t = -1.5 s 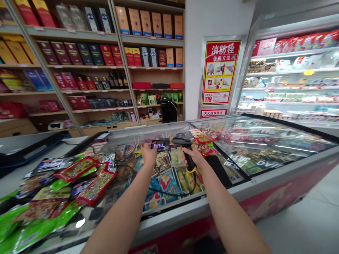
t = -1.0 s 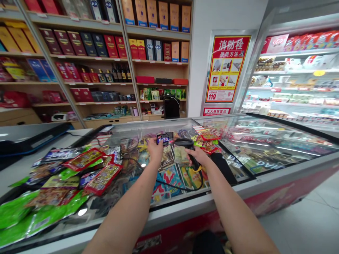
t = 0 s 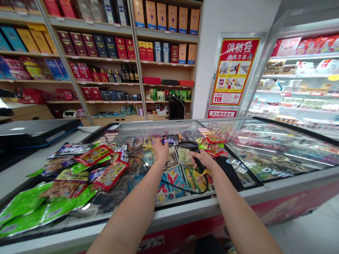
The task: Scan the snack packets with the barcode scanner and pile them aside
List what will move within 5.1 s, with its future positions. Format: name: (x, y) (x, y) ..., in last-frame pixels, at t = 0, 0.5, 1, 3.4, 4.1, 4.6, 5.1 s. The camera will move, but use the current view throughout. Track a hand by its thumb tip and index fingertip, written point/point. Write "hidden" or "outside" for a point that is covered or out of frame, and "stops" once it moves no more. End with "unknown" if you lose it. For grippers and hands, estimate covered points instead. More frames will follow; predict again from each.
black and yellow barcode scanner: (194, 152) (177, 153) (131, 163) (212, 147) (210, 151) (204, 153) (187, 149)
black and purple snack packet: (171, 140) (147, 143) (94, 162) (101, 174) stops
red-edged snack packet: (215, 140) (215, 140) (215, 140) (194, 158) (195, 148) (175, 143) (161, 143)
left hand: (166, 142)/(164, 140) (144, 145)/(142, 143) (91, 162)/(87, 159) (200, 156)/(203, 151) (198, 148)/(193, 146) (168, 141)/(168, 142) (156, 140)/(155, 140)
right hand: (189, 153)/(193, 156) (171, 154)/(174, 154) (121, 166)/(130, 165) (208, 145)/(207, 149) (206, 150)/(206, 153) (199, 150)/(199, 154) (181, 150)/(184, 151)

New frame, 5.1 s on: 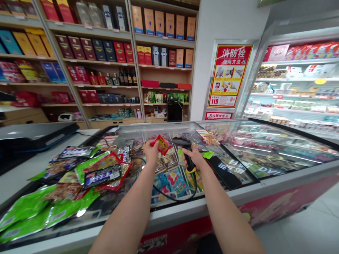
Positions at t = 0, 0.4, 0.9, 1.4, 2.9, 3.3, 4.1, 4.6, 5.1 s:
black and yellow barcode scanner: (186, 150) (194, 156) (193, 157) (193, 158) (128, 155) (166, 145) (204, 143) (196, 150) (196, 151)
red-edged snack packet: (161, 145) (168, 147) (168, 147) (167, 147) (104, 154) (107, 156) stops
yellow-topped clear snack packet: hidden hidden hidden hidden (193, 148) (193, 148) (182, 136) (174, 134) (175, 134)
left hand: (156, 142)/(155, 141) (161, 143)/(161, 142) (161, 143)/(160, 141) (161, 142)/(160, 141) (96, 144)/(98, 139) (154, 144)/(155, 145) (177, 140)/(175, 142) (169, 138)/(166, 141) (170, 139)/(168, 142)
right hand: (181, 150)/(184, 152) (188, 159)/(191, 159) (188, 159)/(192, 160) (188, 158)/(191, 159) (121, 151)/(123, 157) (159, 142)/(163, 146) (200, 142)/(200, 145) (191, 150)/(193, 153) (191, 151)/(193, 155)

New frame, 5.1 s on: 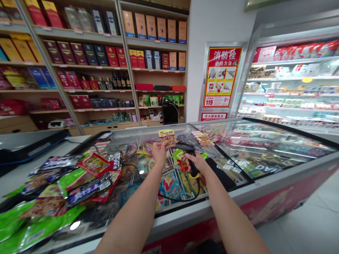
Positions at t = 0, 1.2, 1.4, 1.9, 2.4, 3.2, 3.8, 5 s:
black and yellow barcode scanner: (190, 155) (127, 164) (121, 165) (160, 155) (202, 149) (189, 146) (191, 154) (145, 157)
yellow-topped clear snack packet: (168, 138) (61, 166) (61, 167) (58, 181) stops
black and purple snack packet: hidden hidden hidden hidden (191, 150) (165, 142) (161, 141) (95, 153)
left hand: (164, 143)/(161, 146) (58, 168)/(45, 168) (58, 169)/(47, 167) (118, 152)/(116, 147) (187, 148)/(179, 148) (158, 143)/(159, 143) (157, 143)/(157, 142) (89, 155)/(87, 152)
right hand: (184, 154)/(187, 159) (117, 164)/(125, 167) (109, 165)/(118, 168) (150, 155)/(154, 157) (197, 147)/(197, 150) (185, 146)/(185, 147) (185, 153)/(189, 158) (137, 157)/(143, 159)

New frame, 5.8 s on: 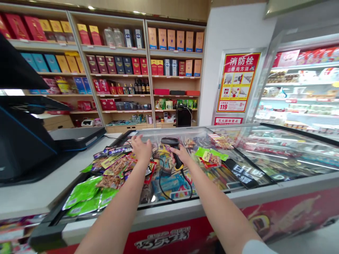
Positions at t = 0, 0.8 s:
black and yellow barcode scanner: (174, 149) (221, 148)
left hand: (148, 141)/(143, 136) (206, 153)/(203, 152)
right hand: (169, 149)/(172, 151) (218, 145)/(216, 149)

